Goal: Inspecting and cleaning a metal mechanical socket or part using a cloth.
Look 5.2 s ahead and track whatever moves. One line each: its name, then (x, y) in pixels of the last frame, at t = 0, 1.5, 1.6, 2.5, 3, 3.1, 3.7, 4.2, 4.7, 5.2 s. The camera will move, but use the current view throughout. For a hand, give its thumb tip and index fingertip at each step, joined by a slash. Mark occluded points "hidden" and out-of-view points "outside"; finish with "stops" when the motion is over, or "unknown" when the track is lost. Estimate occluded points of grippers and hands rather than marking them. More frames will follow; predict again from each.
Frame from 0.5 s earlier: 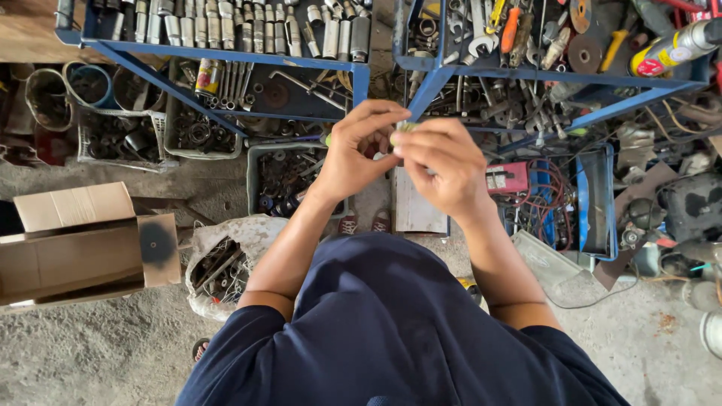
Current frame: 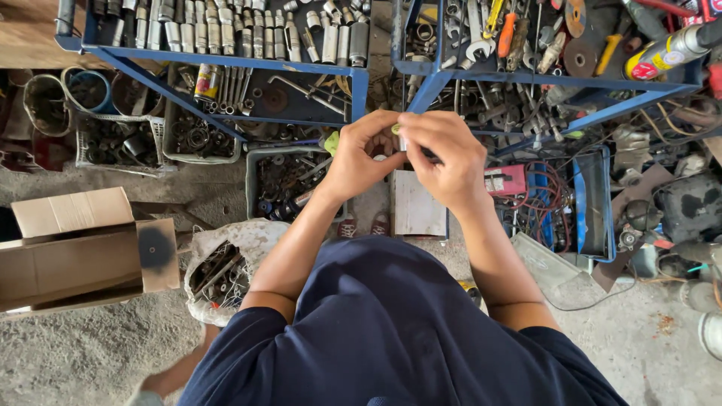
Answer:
silver metal socket: (402, 141) (407, 134) (407, 126) (403, 132) (404, 137) (403, 134) (401, 136) (413, 133) (413, 132) (405, 129)
small yellow-green cloth: (397, 129) (412, 124) (405, 136) (406, 134) (404, 125) (409, 130) (415, 135) (426, 122) (422, 118) (423, 141)
left hand: (403, 151)/(409, 118) (409, 152)/(409, 108) (408, 153)/(412, 113) (406, 148)/(408, 111) (404, 149)/(410, 113) (405, 149)/(408, 111) (406, 148)/(406, 123) (398, 137)/(409, 119) (397, 137)/(407, 120) (391, 136)/(400, 120)
right hand: (408, 134)/(406, 128) (421, 137)/(417, 134) (412, 150)/(409, 145) (415, 138)/(413, 134) (419, 129)/(417, 123) (421, 140)/(417, 133) (422, 148)/(422, 135) (440, 131)/(436, 124) (439, 124)/(434, 114) (431, 132)/(430, 128)

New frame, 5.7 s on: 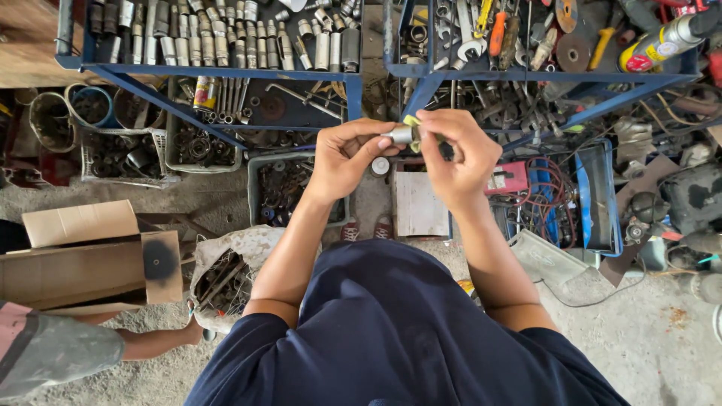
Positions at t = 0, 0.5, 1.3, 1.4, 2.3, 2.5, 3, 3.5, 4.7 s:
silver metal socket: (399, 134) (399, 133) (390, 118) (386, 120) (390, 132) (389, 132) (389, 129) (388, 118) (376, 126)
small yellow-green cloth: (414, 131) (414, 141) (403, 130) (402, 133) (395, 127) (395, 128) (391, 118) (398, 110) (382, 134)
left hand: (385, 139)/(393, 124) (388, 137)/(394, 122) (377, 126)/(379, 109) (374, 125)/(376, 108) (388, 145)/(389, 113) (389, 147)/(391, 114) (383, 131)/(386, 109) (381, 127)/(386, 109) (368, 123)/(380, 115)
right hand: (423, 128)/(426, 121) (422, 140)/(428, 136) (403, 142)/(406, 140) (405, 141)/(409, 137) (402, 133)/(403, 126) (402, 133)/(405, 128) (394, 127)/(399, 124) (406, 118)/(407, 108) (396, 137)/(391, 129)

